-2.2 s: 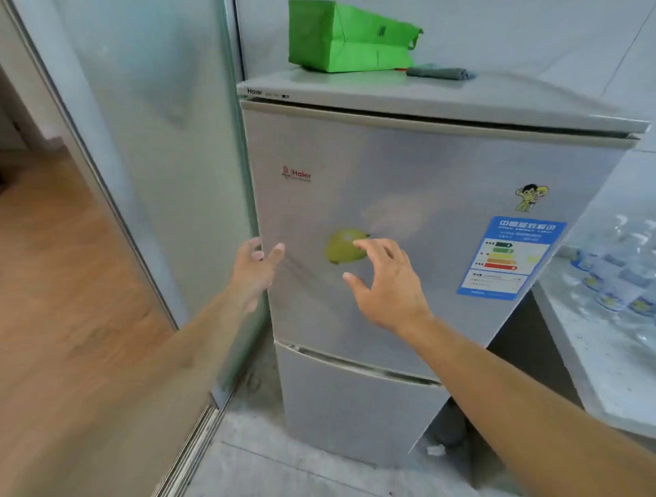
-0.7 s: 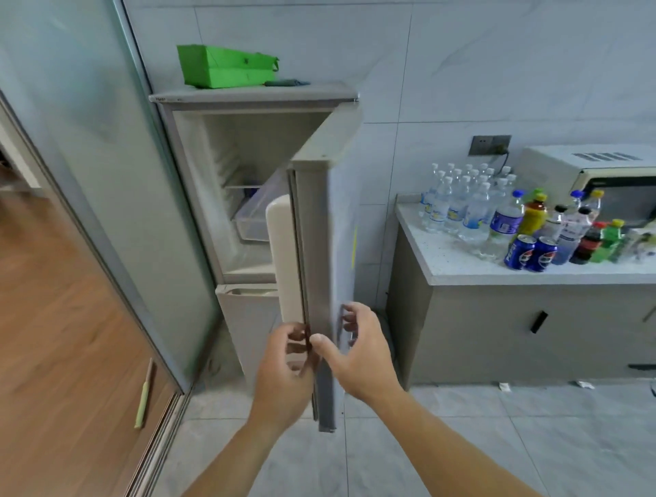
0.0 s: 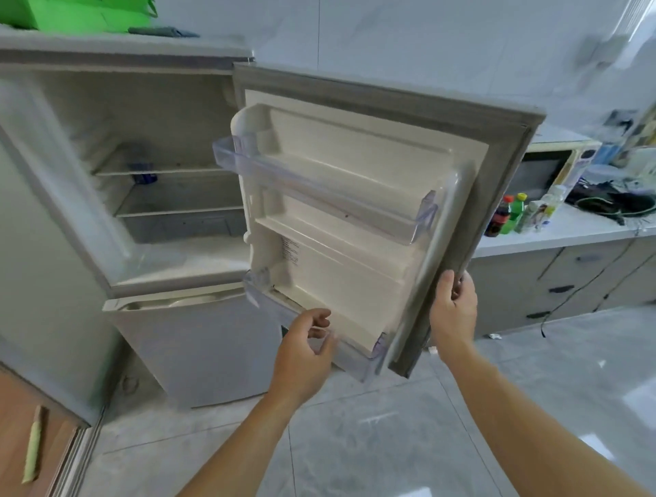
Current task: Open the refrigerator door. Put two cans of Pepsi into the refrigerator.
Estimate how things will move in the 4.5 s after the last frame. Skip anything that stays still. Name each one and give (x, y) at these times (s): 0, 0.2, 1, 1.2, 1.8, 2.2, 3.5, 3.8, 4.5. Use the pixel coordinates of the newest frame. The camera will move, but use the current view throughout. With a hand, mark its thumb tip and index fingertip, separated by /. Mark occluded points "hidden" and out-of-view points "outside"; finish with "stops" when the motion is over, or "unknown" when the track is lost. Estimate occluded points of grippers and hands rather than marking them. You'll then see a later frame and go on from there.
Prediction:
upper refrigerator door: (354, 220) (359, 204) (351, 185) (345, 185) (339, 232) stops
blue Pepsi can: (445, 230) (445, 230) (445, 230) (445, 230) (445, 230) (445, 230) (462, 250) (471, 293) (389, 471)
blue Pepsi can: (461, 233) (461, 233) (461, 233) (461, 233) (461, 233) (461, 233) (471, 245) (480, 274) (397, 391)
left hand: (334, 331)/(331, 314) (344, 320)/(343, 306) (450, 284)/(448, 275) (445, 274)/(442, 265) (464, 262)/(465, 255) (470, 247)/(445, 237) (478, 244)/(459, 241) (486, 283)/(469, 285) (390, 459)/(377, 444)
right hand: (450, 272)/(439, 277) (463, 253)/(453, 248) (457, 200)/(453, 205) (451, 193)/(444, 199) (469, 218)/(468, 216) (484, 240)/(490, 235) (473, 241)/(472, 236) (482, 267)/(480, 268) (394, 384)/(382, 390)

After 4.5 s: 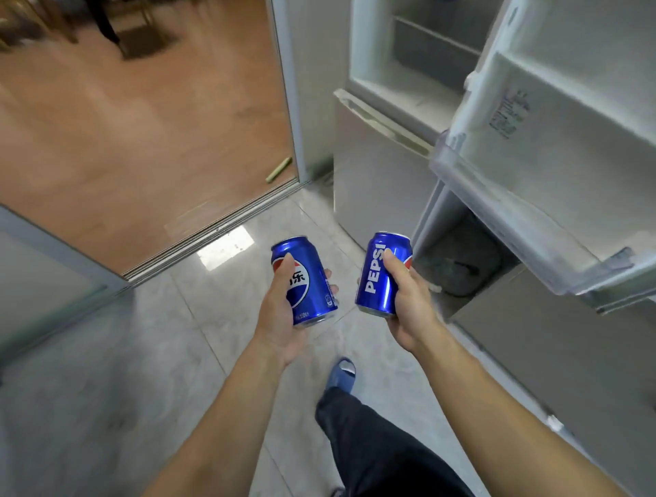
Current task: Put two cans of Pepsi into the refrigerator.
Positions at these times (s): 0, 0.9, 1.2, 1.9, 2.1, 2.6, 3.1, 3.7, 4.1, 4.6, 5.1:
blue Pepsi can: (303, 281) (306, 78) (314, 25) outside outside outside outside outside outside outside outside
blue Pepsi can: (383, 274) (355, 88) (364, 49) (418, 3) outside outside stops
left hand: (298, 258)/(318, 263) (310, 60)/(321, 85) (319, 10)/(330, 36) (380, 4)/outside (381, 3)/outside outside outside (396, 10)/outside (365, 27)/(370, 13) (351, 30)/(356, 21) (335, 53)/(339, 45)
right hand: (379, 255)/(374, 258) (353, 68)/(356, 87) (361, 36)/(367, 45) outside outside outside outside (389, 1)/outside outside outside (390, 17)/(396, 12)

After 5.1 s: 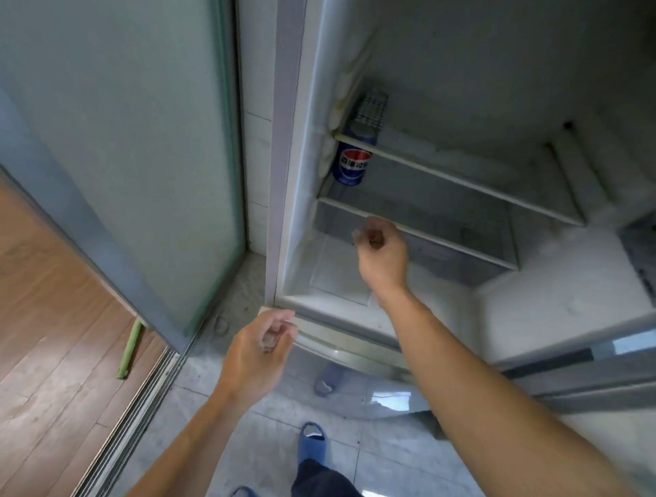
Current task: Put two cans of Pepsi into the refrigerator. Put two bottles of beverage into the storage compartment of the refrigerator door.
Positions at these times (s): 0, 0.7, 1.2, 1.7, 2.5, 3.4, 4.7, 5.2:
left hand: (293, 330)/(297, 315) (346, 466)/(351, 457) outside outside outside outside outside outside
right hand: (357, 232)/(363, 222) outside outside outside outside outside outside outside

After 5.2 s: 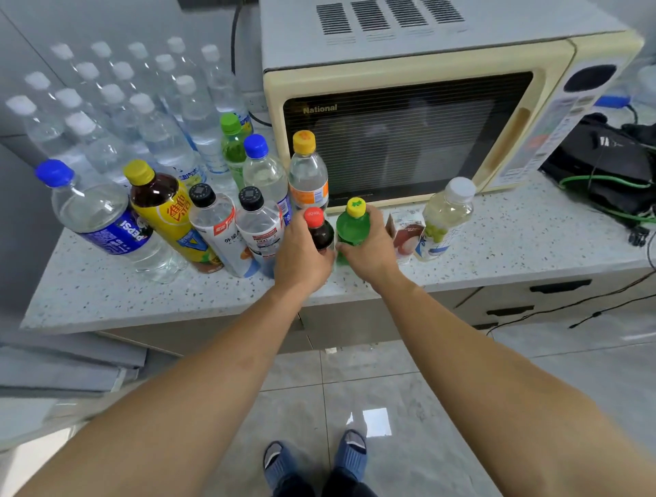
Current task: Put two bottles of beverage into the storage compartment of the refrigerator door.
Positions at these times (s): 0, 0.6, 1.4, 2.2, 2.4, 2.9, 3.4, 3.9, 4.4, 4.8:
small cola bottle with red cap: (319, 234) (316, 259) (148, 410) outside outside outside outside outside outside outside
small green bottle with yellow cap: (353, 227) (358, 255) (230, 358) outside outside outside outside outside outside outside
left hand: (336, 247)/(311, 215) (340, 273)/(318, 249) (147, 427)/(133, 405) outside outside outside outside outside outside outside
right hand: (338, 244)/(357, 208) (340, 270)/(362, 243) (191, 398)/(210, 359) outside outside outside outside outside outside outside

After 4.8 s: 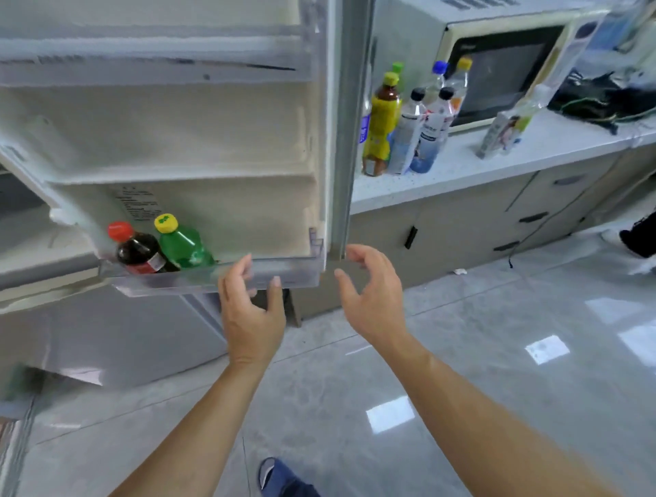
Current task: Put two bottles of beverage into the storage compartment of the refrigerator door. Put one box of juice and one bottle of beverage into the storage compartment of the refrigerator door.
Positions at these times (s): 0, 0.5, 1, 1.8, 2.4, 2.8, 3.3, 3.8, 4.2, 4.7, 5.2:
white and red juice box: (498, 134) (498, 134) (498, 134) (498, 134) (502, 142) (494, 150) (483, 179) (405, 276) (294, 356) (194, 230) (235, 227)
pale grape drink bottle with white cap: (525, 118) (525, 118) (525, 118) (525, 118) (537, 119) (538, 121) (522, 152) (450, 231) (370, 283) (290, 212) (282, 224)
left hand: (272, 280)/(246, 258) (400, 394)/(391, 383) (387, 390)/(374, 381) (504, 179)/(487, 175) (516, 144)/(503, 140) (506, 149)/(501, 147) (501, 165)/(484, 173) (435, 259)/(404, 257) (324, 339)/(287, 336) (238, 219)/(187, 213) (261, 234)/(217, 210)
right hand: (339, 274)/(348, 252) (547, 442)/(555, 435) (561, 451)/(568, 451) (551, 204)/(554, 203) (521, 138)/(535, 124) (521, 135)/(531, 127) (508, 163)/(510, 162) (442, 254)/(440, 244) (362, 319)/(362, 286) (274, 236)/(286, 187) (274, 243)/(281, 210)

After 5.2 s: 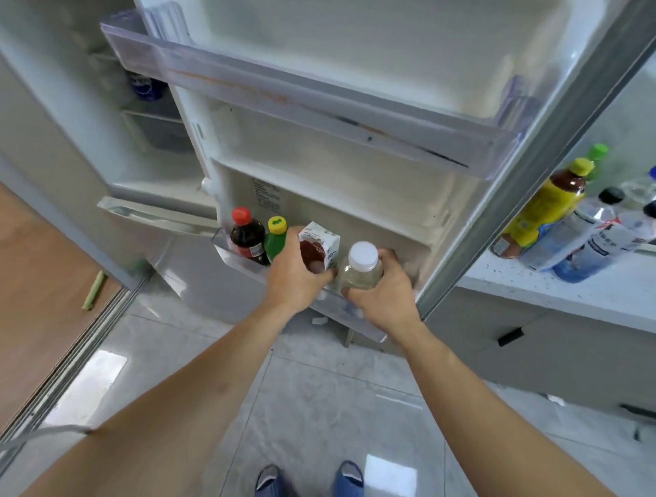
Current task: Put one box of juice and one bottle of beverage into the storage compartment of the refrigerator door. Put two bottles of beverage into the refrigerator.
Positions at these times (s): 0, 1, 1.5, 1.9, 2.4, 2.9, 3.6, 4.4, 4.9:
white and red juice box: (319, 251) (319, 273) (330, 274) (330, 274) (330, 274) hidden hidden hidden hidden
pale grape drink bottle with white cap: (361, 272) (357, 286) stops
black-capped bottle with white and orange label: (569, 231) (569, 231) (569, 231) (569, 231) (569, 231) (569, 231) (575, 235) (570, 253) (536, 318)
black-capped bottle with white and blue label: (607, 244) (607, 244) (607, 244) (607, 244) (607, 244) (607, 244) (611, 247) outside (622, 288)
left hand: (336, 271)/(309, 232) (302, 263)/(318, 241) (345, 274)/(342, 249) (430, 344)/(433, 327) (498, 374)/(495, 356) (607, 272)/(586, 239) (623, 209)/(611, 198) (633, 266)/(603, 233) (604, 311)/(566, 302)
right hand: (343, 287)/(366, 257) (347, 291)/(375, 255) (390, 302)/(401, 285) (513, 398)/(524, 391) (571, 419)/(570, 415) (631, 304)/(649, 300) (608, 247)/(637, 228) outside (623, 288)/(641, 264)

